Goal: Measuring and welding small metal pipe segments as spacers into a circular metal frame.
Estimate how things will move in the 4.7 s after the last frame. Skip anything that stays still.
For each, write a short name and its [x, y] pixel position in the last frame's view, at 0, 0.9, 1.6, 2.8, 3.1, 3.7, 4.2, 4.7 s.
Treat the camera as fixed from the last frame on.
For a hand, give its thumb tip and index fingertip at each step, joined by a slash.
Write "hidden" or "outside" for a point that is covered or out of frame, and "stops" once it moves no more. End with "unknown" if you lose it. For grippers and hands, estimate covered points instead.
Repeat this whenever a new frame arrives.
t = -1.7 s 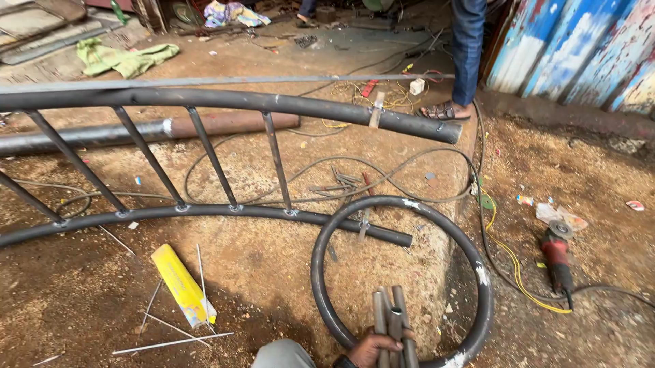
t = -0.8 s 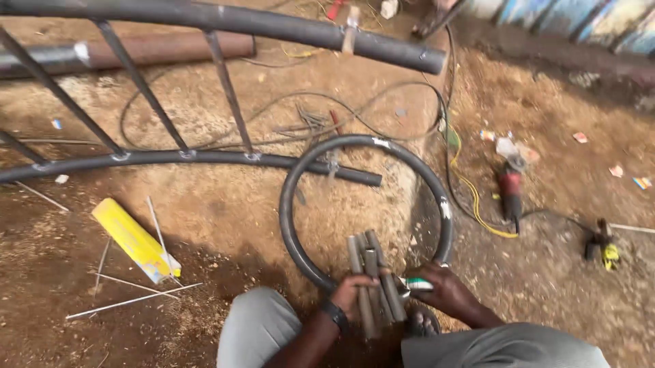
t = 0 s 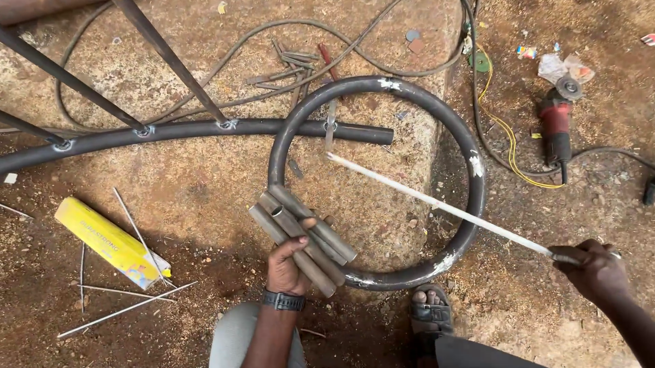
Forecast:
tape measure: [573, 260] [517, 225] [505, 228] [394, 302] [376, 314] [370, 317] [367, 313] [367, 310]
bunch of short metal pipes: [302, 238] [305, 221] [301, 226] [281, 217] [280, 220] [286, 222] [286, 216] [290, 216]
left hand: [306, 240]/[312, 217] [303, 223]/[311, 207] [297, 228]/[306, 215] [283, 218]/[287, 201] [283, 223]/[290, 207] [291, 222]/[295, 206] stops
right hand: [553, 261]/[549, 251] [505, 229]/[496, 217] [496, 230]/[485, 220] [388, 293]/[390, 286] [370, 304]/[372, 294] [364, 307]/[368, 301] [361, 304]/[367, 298] [361, 300]/[367, 298]

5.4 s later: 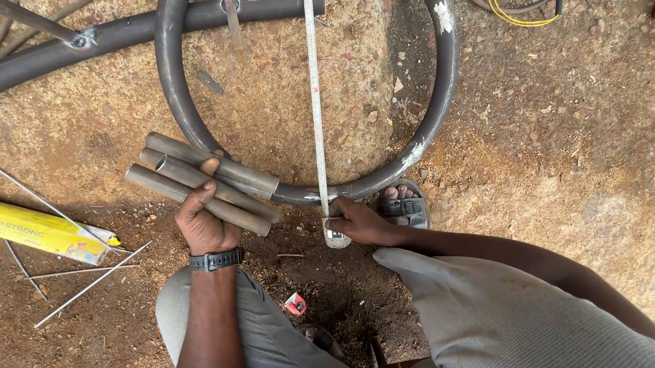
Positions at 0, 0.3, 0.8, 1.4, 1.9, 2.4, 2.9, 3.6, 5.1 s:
tape measure: [336, 232] [357, 230] [500, 140] [497, 87] [485, 82] [491, 84] [486, 80] [476, 98] [444, 169]
bunch of short metal pipes: [205, 183] [199, 180] [209, 192] [215, 199] [214, 194] [215, 190] [210, 192] [209, 184] [221, 177]
left hand: [212, 188]/[213, 162] [205, 183]/[208, 159] [211, 194]/[215, 169] [219, 198]/[221, 176] [217, 196]/[220, 171] [216, 190]/[224, 166] [215, 191]/[217, 167] [213, 184]/[215, 162] [225, 181]/[228, 156]
right hand: [328, 225]/[334, 217] [349, 223]/[351, 211] [479, 142]/[475, 135] [486, 95]/[478, 85] [476, 89]/[466, 79] [486, 86]/[471, 79] [478, 91]/[471, 77] [469, 99]/[460, 90] [433, 171]/[430, 159]

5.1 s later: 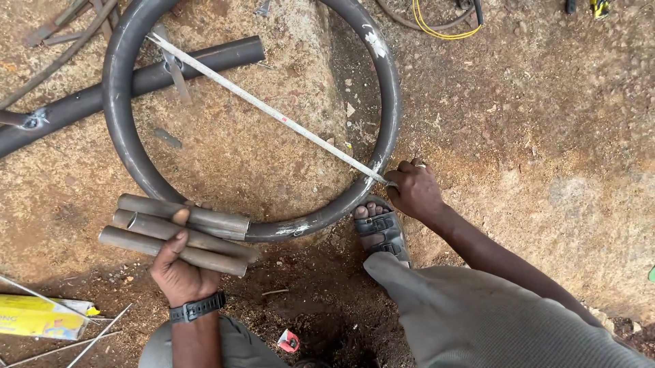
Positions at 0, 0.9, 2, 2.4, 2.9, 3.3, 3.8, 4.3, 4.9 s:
tape measure: [403, 185] [458, 59] outside outside [416, 172] [310, 266] [289, 264] [292, 263] [294, 254]
bunch of short metal pipes: [179, 234] [16, 321] [85, 279] [63, 291] [88, 271] [90, 259] [84, 266] [98, 257] [94, 255]
left hand: [183, 237]/[185, 213] [18, 323]/[11, 293] [57, 279]/[61, 268] [55, 294]/[54, 274] [73, 272]/[76, 249] [82, 254]/[81, 233] [79, 260]/[79, 238] [97, 251]/[96, 231] [90, 252]/[91, 230]
right hand: [393, 189]/[389, 178] [451, 68]/[441, 64] [386, 3]/[364, 4] [405, 2]/outside [401, 170]/[404, 166] [299, 257]/[304, 248] [279, 256]/[283, 245] [279, 255]/[282, 232] [284, 246]/[294, 240]

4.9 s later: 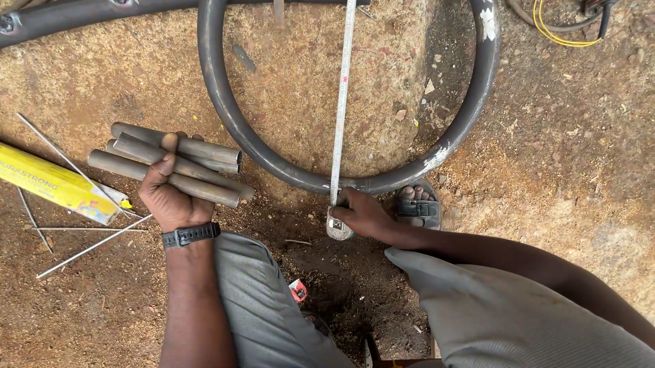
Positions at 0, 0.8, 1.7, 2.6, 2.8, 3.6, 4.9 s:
circular metal pipe ring: [348, 51] [348, 51] [348, 51] [348, 51] [348, 51] [348, 51] [309, 120]
tape measure: [340, 223] [339, 223] [380, 228] [532, 257] stops
bunch of short metal pipes: [171, 165] [172, 165] [171, 170] [358, 190] [399, 202] hidden hidden
pair of short metal pipes: hidden hidden hidden hidden hidden [589, 168] [604, 208]
short metal pipe: hidden hidden hidden hidden hidden [186, 129] [192, 210]
left hand: [169, 160]/[173, 138] [170, 160]/[174, 139] [170, 161]/[175, 138] [362, 189]/[372, 171] [414, 209]/[425, 196] [220, 136]/[192, 137] [216, 195]/[205, 194]
right hand: [333, 212]/[342, 209] [333, 212]/[341, 210] [375, 230]/[377, 199] [414, 220]/[410, 207] [417, 227]/[409, 217] [556, 185]/[582, 199] [437, 132]/[449, 123]

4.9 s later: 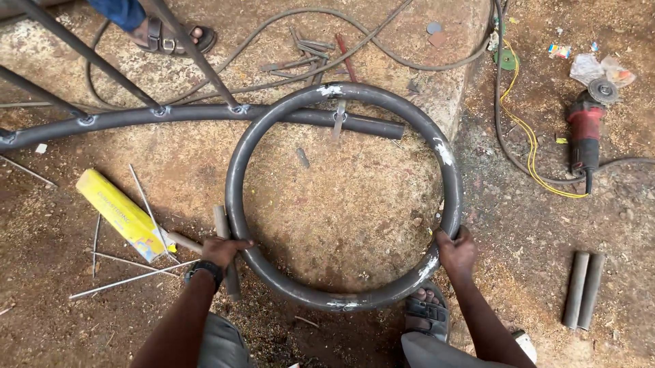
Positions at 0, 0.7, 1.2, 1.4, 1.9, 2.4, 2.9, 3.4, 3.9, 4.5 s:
short metal pipe: hidden hidden [257, 247] [289, 251] [332, 248] [361, 266] stops
short metal pipe: [226, 251] [240, 250] [240, 241] [271, 249] [319, 244] [347, 255] [346, 254] stops
left hand: [251, 243]/[240, 243] [259, 243]/[242, 244] [261, 237]/[257, 231] [291, 235]/[287, 226] [340, 240]/[327, 230] [369, 259]/[358, 245] [368, 256]/[358, 246] [365, 254]/[357, 253] stops
right hand: [440, 235]/[451, 231] [437, 241]/[447, 248] [493, 310]/[496, 302] [508, 350]/[510, 339] outside outside outside outside outside outside

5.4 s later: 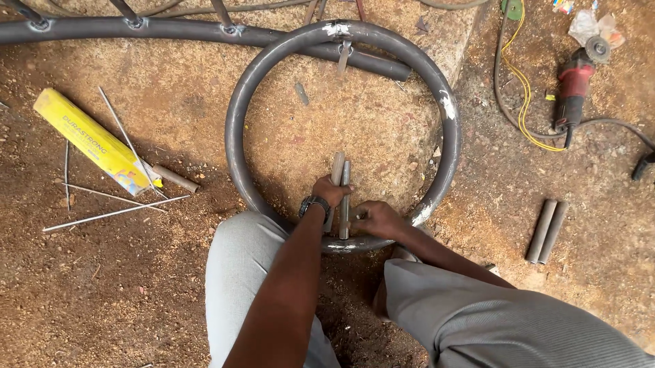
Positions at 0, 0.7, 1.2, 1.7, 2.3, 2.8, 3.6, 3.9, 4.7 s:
circular metal pipe ring: [343, 136] [343, 136] [343, 136] [343, 136] [343, 136] [343, 136] [339, 125] [333, 107] [334, 105]
short metal pipe: [345, 199] [348, 181] [345, 190] [345, 195] [343, 202] [345, 194] [341, 185] [337, 166] [335, 164]
short metal pipe: [334, 189] [342, 181] [355, 223] [460, 195] [476, 195] stops
left hand: [354, 188]/[341, 184] [356, 186]/[344, 183] [351, 183]/[344, 184] [350, 186]/[344, 184] [350, 194]/[344, 194] [350, 187]/[344, 185] [347, 176]/[340, 178] [344, 152]/[338, 157] [338, 196]/[335, 184]
right hand: [351, 225]/[353, 217] [331, 222]/[349, 219] [348, 244]/[356, 247] [456, 227]/[457, 227] [475, 216]/[483, 216] [363, 260]/[353, 231] [354, 246]/[344, 224] [343, 226]/[339, 208] [343, 223]/[340, 206]

